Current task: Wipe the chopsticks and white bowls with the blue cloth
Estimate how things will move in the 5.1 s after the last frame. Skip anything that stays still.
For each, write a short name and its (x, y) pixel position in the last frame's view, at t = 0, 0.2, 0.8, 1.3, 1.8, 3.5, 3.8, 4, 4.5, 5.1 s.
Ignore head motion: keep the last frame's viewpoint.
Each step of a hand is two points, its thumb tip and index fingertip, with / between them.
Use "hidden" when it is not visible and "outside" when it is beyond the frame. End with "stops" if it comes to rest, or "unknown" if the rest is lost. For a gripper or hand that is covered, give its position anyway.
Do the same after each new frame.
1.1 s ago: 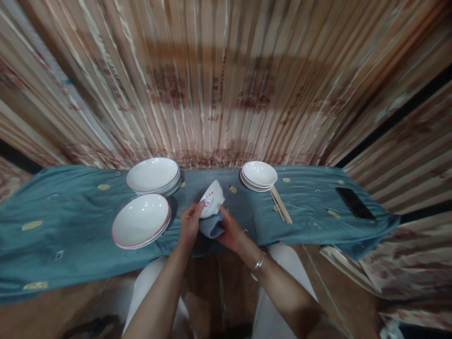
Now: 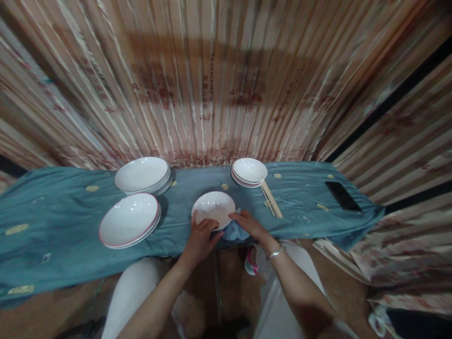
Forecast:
light blue cloth: (236, 231) (237, 230) (255, 199) (256, 188) hidden (164, 224) (162, 225) (159, 225) (220, 224) (236, 217)
white bowl with small floral pattern: (213, 209) (215, 208) (246, 172) (251, 167) stops
white bowl with red rim and red motifs: (129, 219) (129, 219) (129, 219) (129, 219) (129, 219) (130, 221) (128, 220) (120, 221) (193, 206) (215, 200)
left hand: (223, 233)/(222, 230) (225, 233)/(223, 217) (235, 182)/(229, 174) (238, 171)/(236, 165) (237, 171)/(235, 165) (122, 241)/(108, 230) (121, 242)/(104, 231) (117, 245)/(85, 235) (183, 226)/(166, 206) (205, 212)/(195, 197)
right hand: (228, 215)/(234, 225) (230, 213)/(234, 222) (260, 183)/(256, 185) (263, 175)/(259, 179) unknown

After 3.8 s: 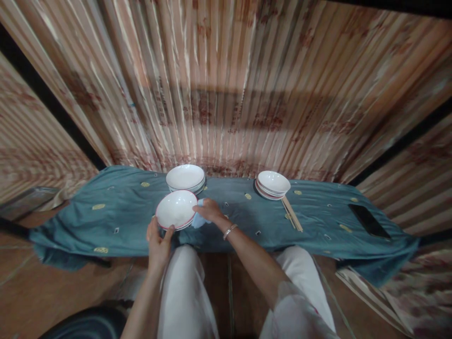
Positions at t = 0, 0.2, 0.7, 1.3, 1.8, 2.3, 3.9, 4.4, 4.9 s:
light blue cloth: (199, 218) (199, 216) (248, 223) (259, 222) (241, 203) (240, 204) (230, 200) (235, 192) (248, 196)
white bowl with red rim and red motifs: (177, 209) (174, 208) (228, 204) (241, 204) stops
left hand: (173, 224)/(159, 215) (173, 224)/(150, 214) (220, 219)/(207, 202) (232, 213)/(224, 200) (231, 212)/(222, 199) (232, 210)/(227, 201) stops
right hand: (194, 208)/(198, 214) (194, 206)/(200, 213) (244, 208)/(253, 218) (255, 210)/(264, 220) (244, 206)/(245, 196) (249, 209)/(248, 206) (233, 210)/(225, 199) (240, 200)/(233, 191) (253, 202)/(247, 199)

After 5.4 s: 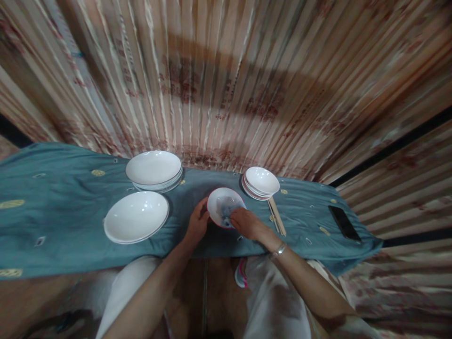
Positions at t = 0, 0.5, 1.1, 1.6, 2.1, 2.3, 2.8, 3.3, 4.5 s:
light blue cloth: (227, 211) (212, 200) (207, 206) (224, 219) (227, 192) (224, 188) (223, 191) (236, 198) (212, 210)
left hand: (211, 211)/(209, 199) (211, 210)/(209, 199) (200, 203)/(199, 199) (211, 209)/(205, 198) (213, 208)/(211, 199) (214, 209)/(211, 200) (213, 211)/(209, 203) (214, 211)/(210, 202) (212, 214)/(213, 205)
right hand: (231, 220)/(231, 224) (214, 206)/(211, 196) (209, 215)/(201, 209) (231, 224)/(224, 227) (227, 206)/(223, 195) (221, 201)/(218, 188) (223, 197)/(217, 186) (236, 206)/(233, 205) (215, 217)/(211, 221)

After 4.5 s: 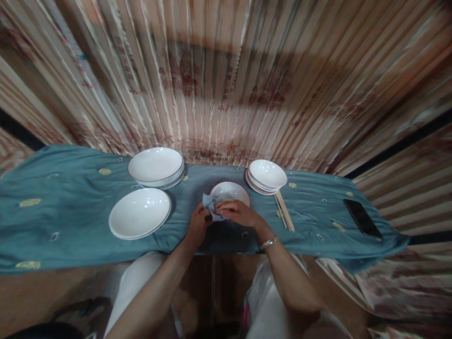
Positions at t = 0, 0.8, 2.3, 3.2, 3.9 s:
light blue cloth: (213, 206) (230, 203) (232, 191) (211, 196) (235, 210)
right hand: (217, 213)/(213, 216) (234, 207)/(234, 210) (238, 191)/(236, 185) (214, 210)/(206, 208) (236, 220)/(237, 225)

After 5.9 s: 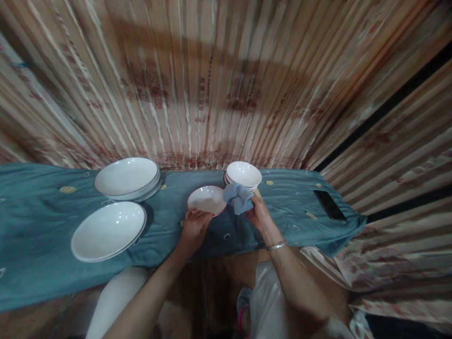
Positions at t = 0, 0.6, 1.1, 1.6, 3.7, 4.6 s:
light blue cloth: (239, 198) (193, 203) (184, 206) (208, 199) hidden (177, 206)
white bowl with red rim and red motifs: (207, 202) (198, 202) (195, 206) (192, 209) (197, 206) (181, 212)
left hand: (210, 218)/(216, 219) (189, 215)/(193, 208) unknown
right hand: (244, 192)/(241, 194) (188, 218)/(184, 208) (186, 210)/(186, 191) (208, 192)/(204, 187) unknown

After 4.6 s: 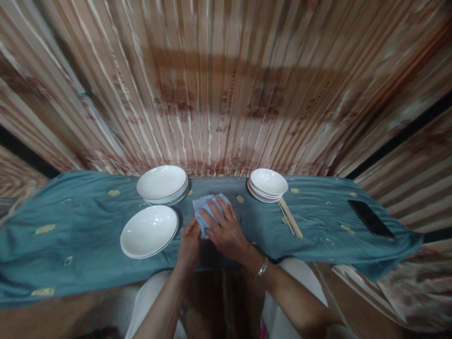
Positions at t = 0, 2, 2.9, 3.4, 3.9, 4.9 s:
light blue cloth: (208, 210) (227, 208) (206, 222) (214, 202) (226, 208) (232, 208)
white bowl with red rim and red motifs: (211, 217) (209, 212) (203, 210) (212, 215) (209, 211) (219, 211)
left hand: (204, 219)/(207, 217) (192, 211)/(199, 204) (191, 208)/(202, 203) (206, 214)/(210, 212) (199, 208)/(204, 205) (207, 204)/(215, 199)
right hand: (207, 230)/(200, 211) (230, 201)/(223, 194) (214, 241)/(206, 222) (217, 216)/(216, 198) (225, 207)/(220, 203) (232, 214)/(227, 203)

